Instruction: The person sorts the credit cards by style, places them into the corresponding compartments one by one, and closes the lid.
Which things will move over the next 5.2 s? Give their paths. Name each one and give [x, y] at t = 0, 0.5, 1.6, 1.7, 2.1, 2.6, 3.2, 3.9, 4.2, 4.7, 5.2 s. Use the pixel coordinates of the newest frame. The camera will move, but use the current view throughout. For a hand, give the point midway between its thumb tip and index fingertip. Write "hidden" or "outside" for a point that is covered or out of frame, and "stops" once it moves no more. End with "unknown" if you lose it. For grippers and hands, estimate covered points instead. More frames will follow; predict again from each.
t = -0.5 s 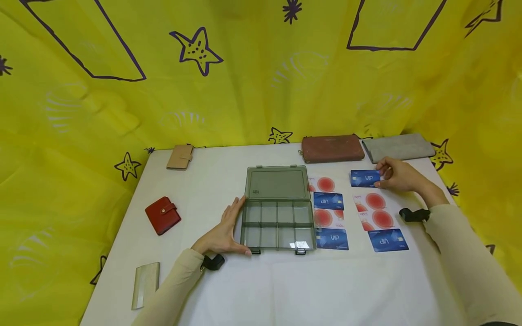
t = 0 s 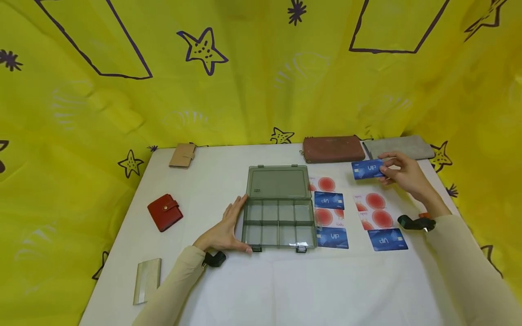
blue VIP card: [369, 169] [343, 173] [266, 231] [265, 232] [264, 236] [264, 236] [264, 236] [264, 236] hidden hidden hidden
blue VIP card: [329, 200] [329, 200] [329, 200] [329, 200] [329, 200] [329, 200] [332, 199] [289, 212] [271, 231] [265, 235] [265, 235]
right hand: [385, 164] [358, 174] [278, 231] [277, 232] [282, 230] [341, 196] [343, 194] [305, 211] [284, 232] [289, 226] [343, 239]

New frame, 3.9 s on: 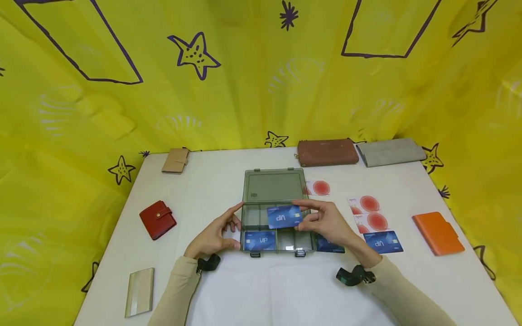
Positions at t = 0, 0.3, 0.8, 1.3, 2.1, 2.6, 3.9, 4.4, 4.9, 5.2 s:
blue VIP card: [285, 216] [266, 236] [261, 240] [261, 240] [261, 240] [261, 240] hidden hidden hidden hidden
blue VIP card: [329, 244] [329, 244] [329, 244] [329, 244] [341, 235] [329, 208] [260, 240] stops
right hand: [300, 215] [279, 236] [285, 231] [338, 242] [352, 230] [343, 209] [301, 230] [390, 233] [395, 246] [397, 241]

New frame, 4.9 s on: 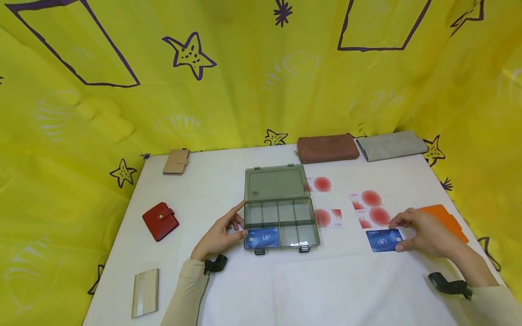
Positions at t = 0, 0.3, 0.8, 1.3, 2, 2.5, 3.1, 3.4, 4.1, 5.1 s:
blue VIP card: [385, 240] [388, 239] [332, 213] [275, 232] [263, 238] stops
white card with red circle: [319, 184] [319, 184] [319, 184] [319, 184] [319, 184] [319, 184] [328, 185] [330, 180] [295, 229] [292, 235]
right hand: [397, 240] [399, 236] [347, 211] [288, 235] [292, 217] [328, 182] [341, 180] [344, 177] [309, 231] [333, 217]

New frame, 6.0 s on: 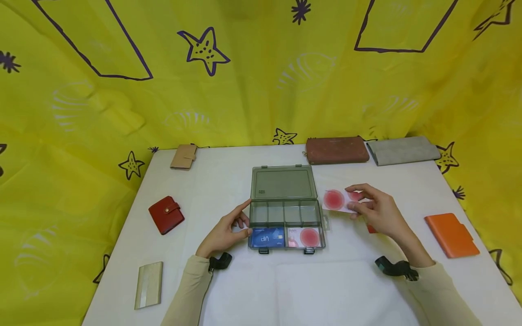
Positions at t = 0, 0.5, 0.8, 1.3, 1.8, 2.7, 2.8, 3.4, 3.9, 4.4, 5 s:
white card with red circle: [341, 201] [311, 230] [303, 237] [303, 237] [303, 237] [303, 237] [303, 237] hidden hidden hidden hidden
white card with red circle: [374, 206] [374, 206] [374, 206] [374, 206] [376, 204] [332, 214] [323, 221] [303, 242] stops
white card with red circle: [372, 228] [372, 228] [372, 228] [372, 228] [372, 228] [372, 228] [372, 228] [372, 228] [372, 228] [386, 227] [355, 208]
right hand: [351, 200] [324, 232] [324, 230] [379, 198] [386, 202] [343, 215] [334, 222] [336, 224] [394, 221] [393, 220] [365, 203]

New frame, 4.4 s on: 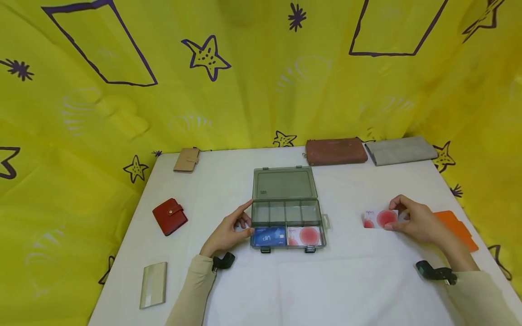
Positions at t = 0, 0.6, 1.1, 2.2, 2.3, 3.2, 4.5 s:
translucent green compartment box with lid: [286, 210] [286, 210] [286, 210] [286, 204] [286, 206] [287, 226] [286, 228]
white card with red circle: [380, 219] [351, 203] [310, 231] [303, 236] [303, 236] [303, 236] hidden
left hand: [257, 216] [257, 216] [257, 216] [250, 212] [248, 210] [265, 229] [270, 238]
right hand: [392, 218] [364, 201] [323, 231] [325, 201] [324, 202] [311, 231] [314, 233]

